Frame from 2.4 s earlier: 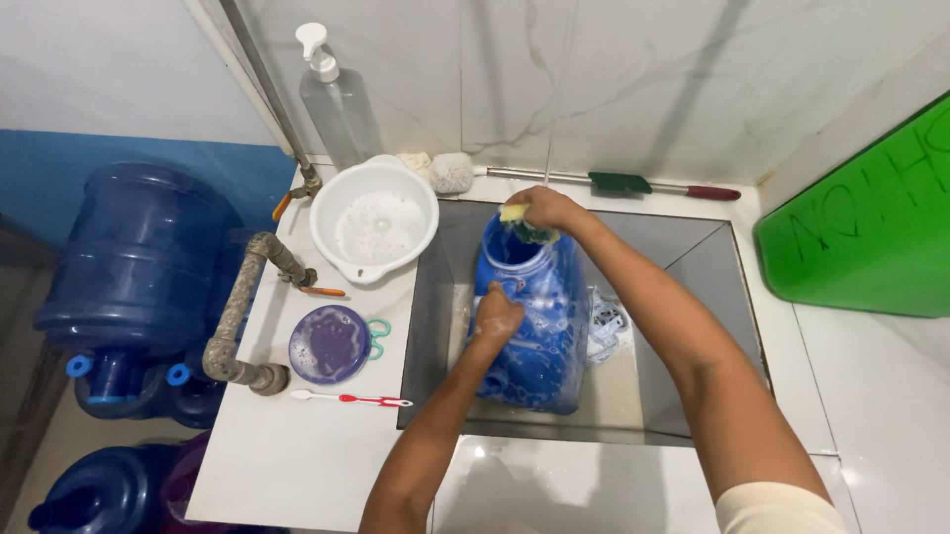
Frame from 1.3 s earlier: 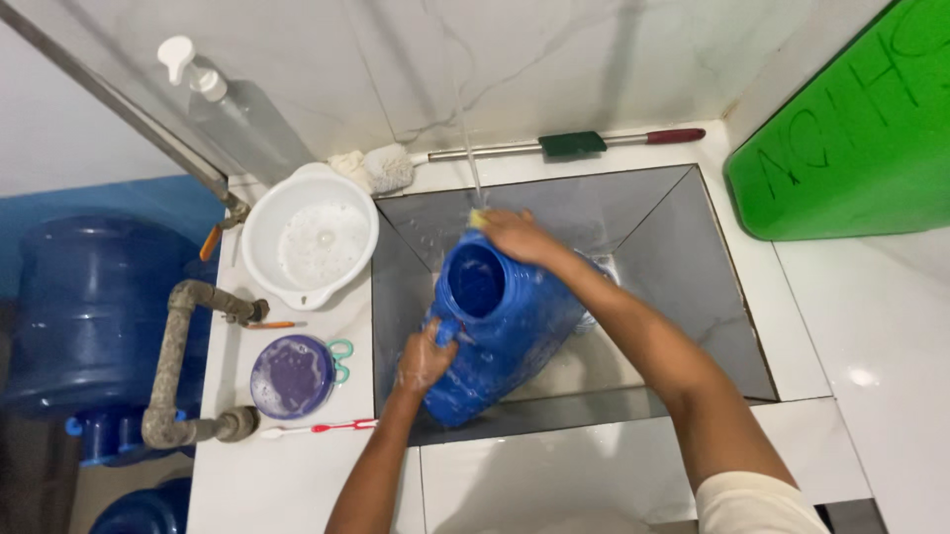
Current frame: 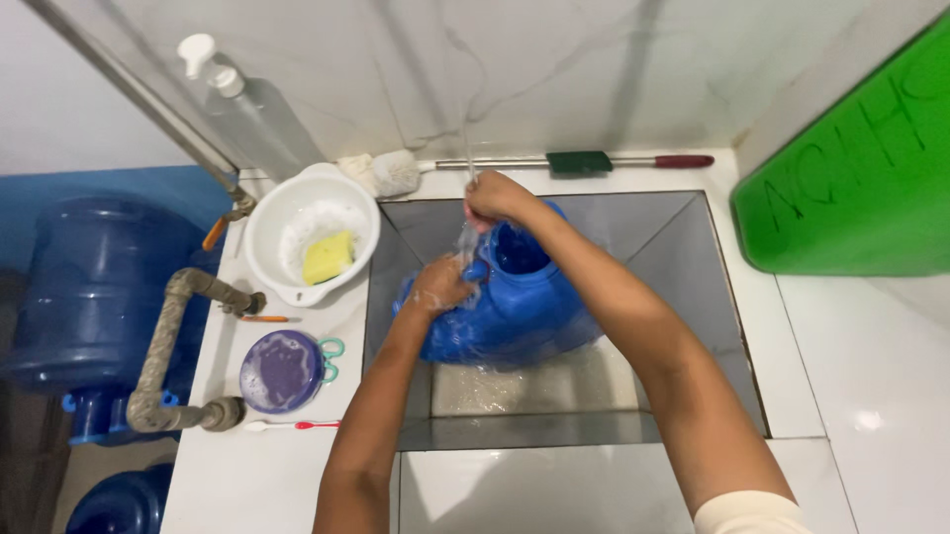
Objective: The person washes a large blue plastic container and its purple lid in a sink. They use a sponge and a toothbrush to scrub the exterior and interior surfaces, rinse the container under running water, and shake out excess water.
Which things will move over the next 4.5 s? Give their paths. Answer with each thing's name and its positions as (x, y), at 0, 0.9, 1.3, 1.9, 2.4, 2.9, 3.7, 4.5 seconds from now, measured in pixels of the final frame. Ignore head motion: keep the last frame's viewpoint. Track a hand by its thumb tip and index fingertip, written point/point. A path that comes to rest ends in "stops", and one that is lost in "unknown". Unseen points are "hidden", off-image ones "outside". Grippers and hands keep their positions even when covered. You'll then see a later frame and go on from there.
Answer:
large blue plastic container: (505, 304) (495, 327) (492, 342) (474, 359) (478, 360) (387, 340) (320, 393) (461, 355)
red and white toothbrush: (301, 424) (301, 424) (301, 424) (301, 424) (354, 352) (642, 285) (539, 212) (494, 175)
left hand: (478, 281)/(473, 256) (460, 338)/(455, 324) (446, 327)/(439, 319) (462, 365)/(460, 345) (455, 366)/(452, 345) (219, 314)/(210, 337) (124, 418)/(122, 429) (441, 337)/(430, 334)
right hand: (472, 203)/(470, 216) (470, 206)/(469, 218) (461, 217)/(461, 227) (332, 387)/(335, 370) (397, 347)/(393, 342) (649, 309)/(631, 276) (555, 227)/(539, 215) (356, 327)/(357, 324)

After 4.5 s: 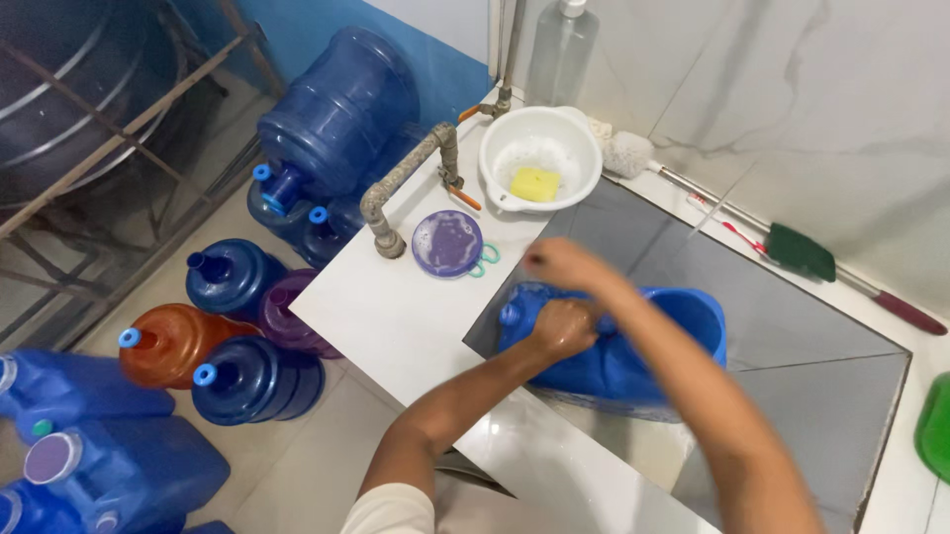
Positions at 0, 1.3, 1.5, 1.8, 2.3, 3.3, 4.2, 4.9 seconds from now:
large blue plastic container: (612, 349) (639, 315) (593, 271) (504, 247) (502, 245) (523, 265) (534, 270) (586, 319)
teal-handled scissors: (482, 258) (727, 212) (821, 269) (906, 393) (905, 397) (872, 434) (938, 392) (794, 361)
left hand: (604, 322)/(596, 313) (565, 280)/(566, 263) (487, 194)/(482, 179) (434, 166)/(423, 162) (436, 161)/(425, 163) (430, 162)/(420, 174) (432, 169)/(422, 191) (503, 221)/(470, 221)
right hand: (534, 266)/(534, 265) (719, 218)/(718, 227) (791, 281)/(795, 279) (849, 406)/(854, 377) (837, 409)/(829, 376) (778, 431)/(803, 422) (786, 375)/(782, 357) (731, 358)/(728, 361)

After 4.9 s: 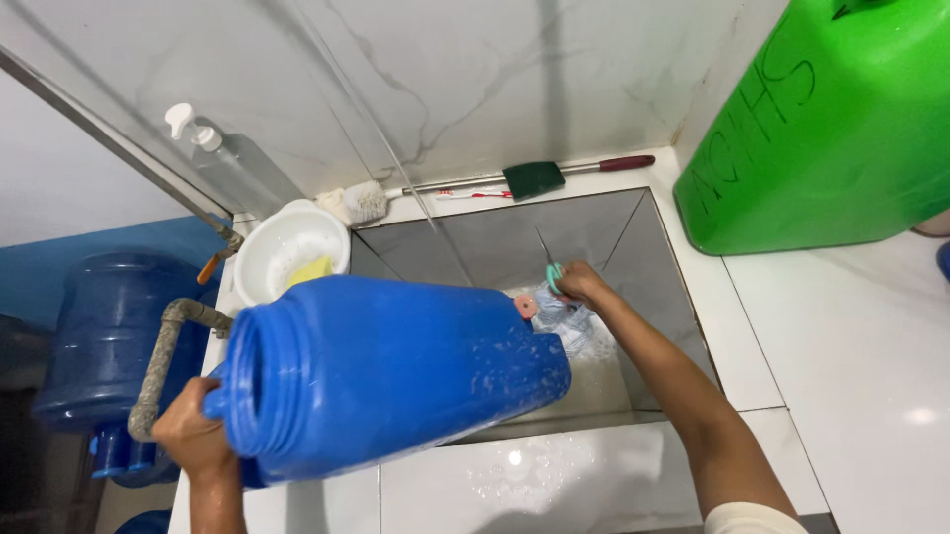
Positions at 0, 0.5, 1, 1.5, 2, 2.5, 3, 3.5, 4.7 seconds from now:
large blue plastic container: (393, 371) (333, 399) (319, 405) (343, 385) (346, 371) (296, 363) (298, 366) (318, 354) (310, 375)
red and white toothbrush: (475, 194) (475, 194) (463, 192) (534, 245) (531, 319) (499, 280) (487, 270) (499, 262) (546, 305)
teal-handled scissors: (552, 273) (610, 170) (599, 169) stops
left hand: (244, 369)/(222, 388) (133, 383)/(141, 400) (125, 395)/(137, 411) (136, 403)/(147, 420) (152, 402)/(163, 417) (148, 407)/(161, 422) (152, 409)/(164, 425) (160, 395)/(171, 413) (171, 412)/(169, 415)
right hand: (554, 282)/(555, 285) (620, 173)/(622, 177) (480, 200)/(473, 192) (553, 268)/(528, 245) (564, 325)/(531, 302) (530, 297)/(500, 274) (507, 288)/(496, 268) (522, 273)/(508, 260) (562, 324)/(543, 308)

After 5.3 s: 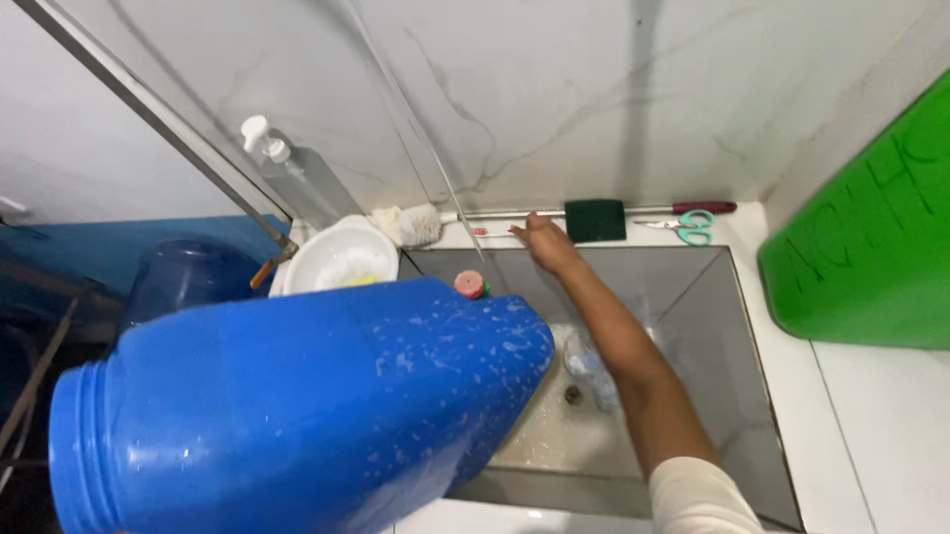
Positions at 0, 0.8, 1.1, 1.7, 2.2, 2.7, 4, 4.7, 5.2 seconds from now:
large blue plastic container: (304, 415) (359, 406) (365, 418) (361, 411) (357, 412) (356, 410) (362, 404) (364, 413) (367, 420)
red and white toothbrush: (512, 233) (476, 239) stops
dark green scouring pad: (595, 220) (510, 278) hidden hidden hidden hidden hidden hidden (515, 283)
left hand: (181, 463)/(168, 452) (256, 494)/(237, 464) (251, 495)/(236, 460) (245, 488)/(234, 445) (239, 486)/(229, 448) (238, 478)/(227, 441) (244, 470)/(238, 429) (247, 467)/(243, 432) (258, 458)/(253, 420)
right hand: (528, 237)/(520, 230) (536, 266)/(509, 269) (517, 311)/(488, 326) (518, 272)/(489, 289) (485, 310)/(464, 326) (487, 347)/(478, 342) (515, 282)/(489, 297) (518, 274)/(496, 292) (543, 263)/(517, 266)

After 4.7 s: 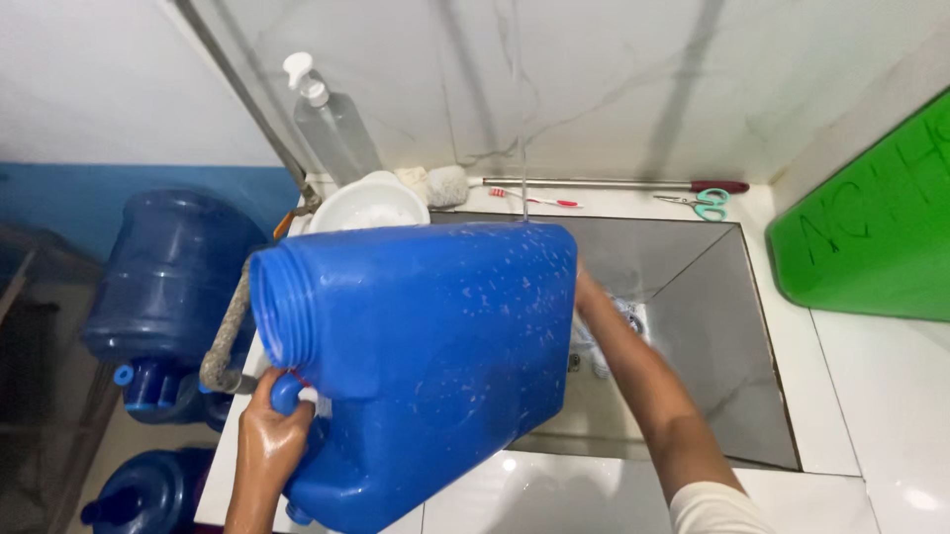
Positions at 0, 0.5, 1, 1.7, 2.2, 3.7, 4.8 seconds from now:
large blue plastic container: (416, 359) (422, 364) (422, 361) (430, 352) (421, 351) (436, 347) (534, 322)
dark green scouring pad: hidden (567, 243) (560, 241) hidden hidden (581, 343) (636, 199)
left hand: (302, 400)/(296, 367) (318, 391)/(310, 355) (320, 395)/(315, 358) (314, 392)/(307, 354) (301, 395)/(295, 361) (348, 379)/(337, 341) (511, 313)/(505, 290)
right hand: (551, 247)/(528, 262) (578, 238)/(550, 240) (574, 252)/(548, 261) (527, 312)/(510, 320) (530, 280)/(508, 293) (588, 314)/(576, 324) (522, 224)/(521, 232)

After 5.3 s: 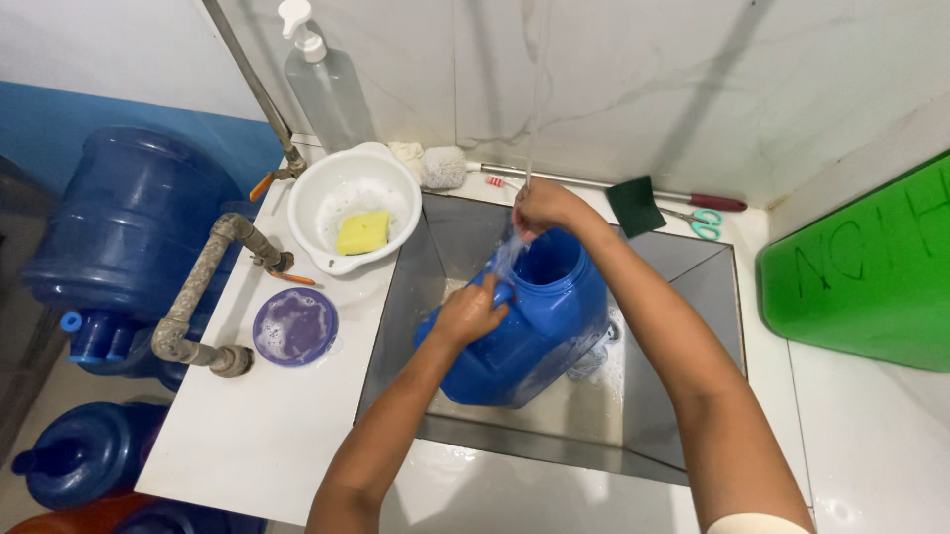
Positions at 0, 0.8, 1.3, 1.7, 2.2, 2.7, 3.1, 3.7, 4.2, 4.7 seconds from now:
large blue plastic container: (520, 319) (530, 312) (513, 301) (562, 310) (588, 315) (582, 305) (594, 310) (612, 339) (539, 308) (515, 310)
red and white toothbrush: (512, 187) (528, 187) (566, 171) (604, 303) (642, 336) (683, 343) (674, 321) (677, 315) (666, 302) (545, 177)
left hand: (503, 306)/(493, 279) (509, 302)/(497, 284) (494, 284)/(478, 280) (564, 307)/(551, 290) (595, 314)/(585, 293) (599, 298)/(593, 284) (604, 310)/(596, 290) (631, 342)/(629, 329) (526, 300)/(514, 284) (484, 307)/(471, 296)
right hand: (521, 207)/(516, 219) (538, 195)/(543, 189) (582, 201)/(579, 183) (629, 353)/(614, 307) (636, 381)/(640, 334) (676, 373)/(673, 330) (663, 336)/(661, 320) (666, 349)/(670, 313) (667, 336)/(658, 295) (546, 196)/(538, 187)

